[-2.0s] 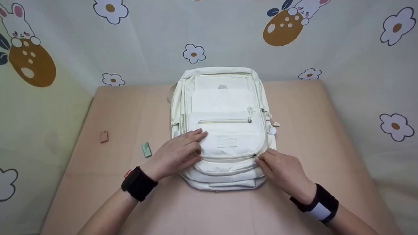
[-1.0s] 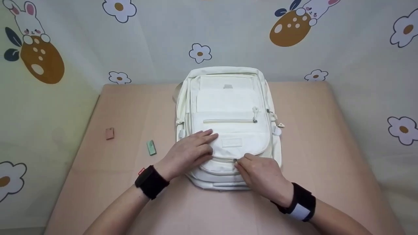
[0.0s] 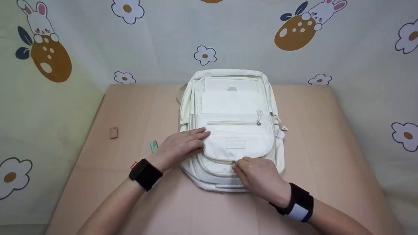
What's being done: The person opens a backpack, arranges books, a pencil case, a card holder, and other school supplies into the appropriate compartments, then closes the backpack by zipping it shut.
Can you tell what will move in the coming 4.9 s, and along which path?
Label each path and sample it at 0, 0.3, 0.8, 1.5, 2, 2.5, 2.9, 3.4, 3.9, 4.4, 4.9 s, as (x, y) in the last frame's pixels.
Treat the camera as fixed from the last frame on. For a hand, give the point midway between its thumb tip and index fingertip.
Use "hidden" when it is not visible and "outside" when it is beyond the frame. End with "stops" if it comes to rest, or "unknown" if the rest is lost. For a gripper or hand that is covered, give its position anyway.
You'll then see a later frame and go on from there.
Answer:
left hand: (200, 150) (200, 150) (199, 151) (202, 159) (209, 165) (202, 163) (195, 158) (198, 159) (197, 159) (191, 149) (190, 145)
right hand: (233, 171) (222, 171) (224, 167) (248, 160) (246, 161) (245, 158) (246, 159) (227, 162) (224, 161) (224, 161) (214, 159)

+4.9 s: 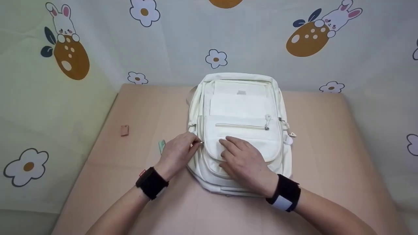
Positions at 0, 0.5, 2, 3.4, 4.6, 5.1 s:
left hand: (197, 146) (197, 144) (197, 129) (215, 115) (215, 93) (214, 96)
right hand: (221, 161) (216, 157) (223, 162) (271, 128) (265, 106) (264, 107)

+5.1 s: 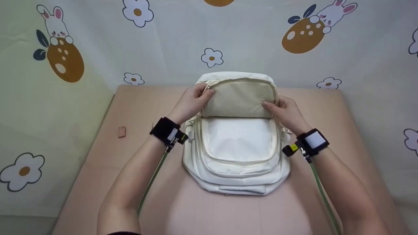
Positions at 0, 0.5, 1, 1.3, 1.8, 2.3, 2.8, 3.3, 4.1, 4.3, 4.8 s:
small green eraser: hidden (160, 149) (160, 144) (163, 144) (218, 126) (235, 124) (234, 124) stops
left hand: (210, 96) (178, 113) (157, 152) (157, 150) (209, 129) (223, 129) (226, 130) (165, 112) (125, 136) (121, 137) (150, 115)

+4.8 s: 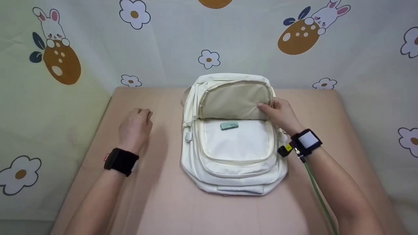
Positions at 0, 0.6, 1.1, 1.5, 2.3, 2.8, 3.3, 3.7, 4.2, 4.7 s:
small pink eraser: hidden (241, 132) (253, 139) (252, 139) (248, 141) (248, 141) (248, 141) hidden hidden hidden
left hand: (148, 117) (237, 135) (250, 145) (249, 144) (203, 108) (201, 115) (204, 132) (203, 145) (205, 151) (200, 142)
right hand: (257, 108) (258, 108) (257, 108) (257, 108) (258, 109) (262, 112) (268, 128) (264, 146) (260, 152) (260, 151)

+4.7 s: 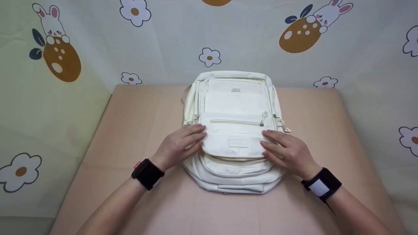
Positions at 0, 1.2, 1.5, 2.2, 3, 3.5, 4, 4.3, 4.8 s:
left hand: (201, 140) (194, 121) (194, 121) (193, 135) (192, 136) (193, 139) (196, 155) stops

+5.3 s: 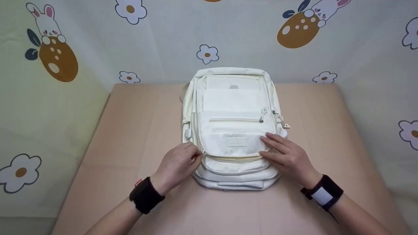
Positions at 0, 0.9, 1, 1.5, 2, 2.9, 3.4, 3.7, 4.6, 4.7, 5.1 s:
left hand: (197, 158) (209, 164) (209, 164) (209, 164) (217, 166) (201, 148) (205, 151) stops
right hand: (261, 157) (265, 152) (270, 148) (270, 146) (267, 146) (267, 147) (270, 146) (259, 151) (242, 163) (247, 163) (252, 162)

